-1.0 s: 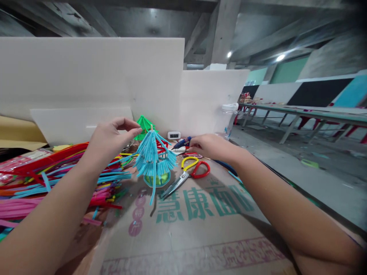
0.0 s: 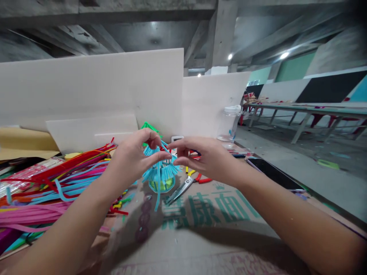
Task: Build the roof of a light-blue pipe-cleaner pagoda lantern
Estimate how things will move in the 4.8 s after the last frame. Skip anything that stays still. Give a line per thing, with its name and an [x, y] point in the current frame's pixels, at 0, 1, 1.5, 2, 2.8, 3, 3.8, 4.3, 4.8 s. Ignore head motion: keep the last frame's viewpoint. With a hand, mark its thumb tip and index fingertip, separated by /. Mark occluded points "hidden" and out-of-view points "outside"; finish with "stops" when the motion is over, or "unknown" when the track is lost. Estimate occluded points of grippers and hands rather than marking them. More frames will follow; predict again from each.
light-blue pipe-cleaner pagoda lantern: [161, 170] [161, 170] [156, 166] [153, 167] [145, 165] [145, 165] [153, 168] stops
scissors with red and yellow handles: [189, 180] [189, 180] [189, 180] [189, 180] [190, 183] [202, 177] [201, 174] [198, 175] [196, 175]
long light-blue pipe-cleaner piece: [158, 194] [158, 194] [160, 194] [163, 193] [161, 190] [162, 189] [165, 192] [166, 197] [164, 200]
left hand: [168, 150]/[159, 147] [144, 134]/[145, 127] [157, 142]/[156, 138] [155, 141]/[154, 139] [150, 137]/[151, 137] [150, 137]/[152, 136] [161, 143]/[164, 139] [163, 144]/[166, 139] [163, 144]/[168, 140]
right hand: [172, 161]/[167, 151] [198, 139]/[195, 138] [199, 147]/[203, 152] unknown

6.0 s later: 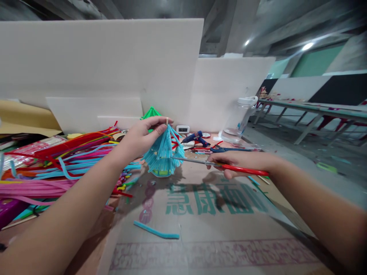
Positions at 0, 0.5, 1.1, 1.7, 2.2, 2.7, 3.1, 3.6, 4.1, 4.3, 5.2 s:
light-blue pipe-cleaner pagoda lantern: [163, 151] [165, 150] [169, 151] [170, 151] [170, 151] [171, 151] stops
left hand: [168, 126]/[172, 123] [167, 152]/[168, 116] [167, 156]/[176, 120] [168, 156]/[177, 120] [166, 155]/[177, 120] [166, 156]/[178, 120] [167, 155]/[177, 120] [166, 154]/[178, 121] [169, 153]/[178, 122] [167, 154]/[178, 121] [165, 156]/[183, 123]
right hand: [220, 179]/[210, 169] [217, 174]/[208, 170] [219, 180]/[207, 172] [221, 173]/[204, 174] [221, 173]/[205, 175] [221, 172]/[204, 175] [215, 173]/[202, 176] [216, 174]/[203, 174] [221, 173]/[207, 171] [224, 174]/[208, 171] [222, 180]/[207, 172]

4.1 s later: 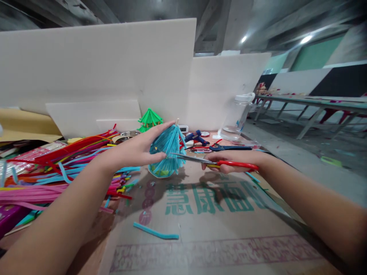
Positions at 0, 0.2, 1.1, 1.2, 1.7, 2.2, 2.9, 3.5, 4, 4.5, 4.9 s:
left hand: [165, 154]/[173, 122] [164, 155]/[173, 122] [162, 157]/[178, 123] [162, 156]/[176, 122] [160, 156]/[176, 123] [161, 156]/[178, 123] [162, 158]/[182, 126] [162, 158]/[183, 126] [162, 158]/[183, 126] [162, 158]/[182, 126] [162, 158]/[179, 123]
right hand: [218, 172]/[205, 171] [220, 173]/[206, 171] [219, 179]/[205, 171] [219, 175]/[205, 171] [222, 174]/[207, 171] unknown

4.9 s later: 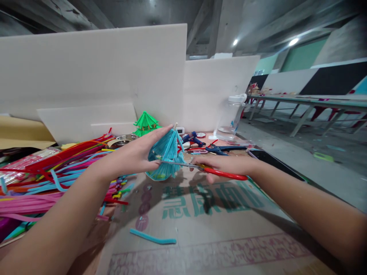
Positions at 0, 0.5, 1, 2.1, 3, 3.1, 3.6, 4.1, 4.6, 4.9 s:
light-blue pipe-cleaner pagoda lantern: [165, 155] [159, 154] [151, 153] [156, 150] [153, 153] [154, 152] [156, 150] [159, 151] [168, 157] [171, 160]
scissors with red and yellow handles: [197, 167] [208, 169] [203, 174] [214, 167] [203, 174] [203, 174] [214, 146] [197, 142] stops
left hand: [157, 161]/[173, 126] [160, 147]/[160, 124] [153, 129]/[153, 128] [157, 131]/[155, 125] [156, 156]/[149, 117] [158, 156]/[150, 117] [163, 153]/[149, 114] [162, 151]/[153, 114] [164, 150]/[151, 110] [168, 152]/[158, 112]
right hand: [203, 181]/[193, 171] [219, 180]/[204, 167] [220, 176]/[204, 171] [171, 160]/[175, 165] [226, 175]/[203, 168] [227, 175]/[203, 170] [214, 162]/[204, 153] [194, 151]/[195, 138] [196, 149]/[196, 136] [196, 151]/[193, 137]

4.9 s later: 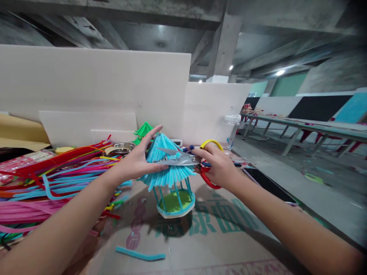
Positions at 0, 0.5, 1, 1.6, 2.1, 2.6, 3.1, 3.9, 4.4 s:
light-blue pipe-cleaner pagoda lantern: [169, 173] [170, 177] [165, 176] [157, 168] [157, 166] stops
scissors with red and yellow handles: [194, 160] [195, 161] [190, 163] [193, 165] [192, 178] stops
left hand: [168, 166]/[161, 127] [170, 170]/[164, 128] [165, 170]/[162, 129] [154, 168]/[156, 132] [158, 151]/[159, 135] [159, 150]/[160, 135] [159, 151]/[161, 135] [158, 150]/[159, 134] [154, 148]/[159, 134]
right hand: [193, 166]/[192, 152] [196, 165]/[194, 151] [191, 175]/[191, 157] [196, 173]/[195, 166] [192, 165]/[191, 166] [165, 167]/[172, 168] [170, 166]/[173, 170] [114, 226]/[114, 225] [162, 250]/[144, 245]

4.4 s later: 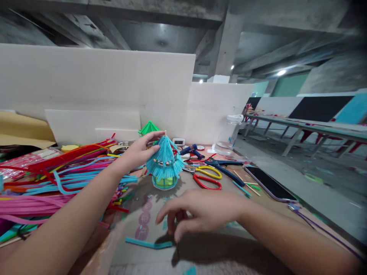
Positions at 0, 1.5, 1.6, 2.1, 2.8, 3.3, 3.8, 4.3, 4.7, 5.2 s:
left hand: [161, 146]/[165, 133] [162, 143]/[166, 135] [164, 142]/[166, 136] [164, 146]/[166, 135] [165, 146]/[167, 135] [164, 146]/[167, 135] [164, 145]/[168, 135] [168, 144]/[163, 146] [164, 158]/[164, 158] [156, 151]/[155, 153]
right hand: [174, 239]/[157, 235] [179, 165]/[179, 165] [178, 167]/[180, 167] [183, 162]/[183, 162] [219, 273]/[197, 248] outside unknown

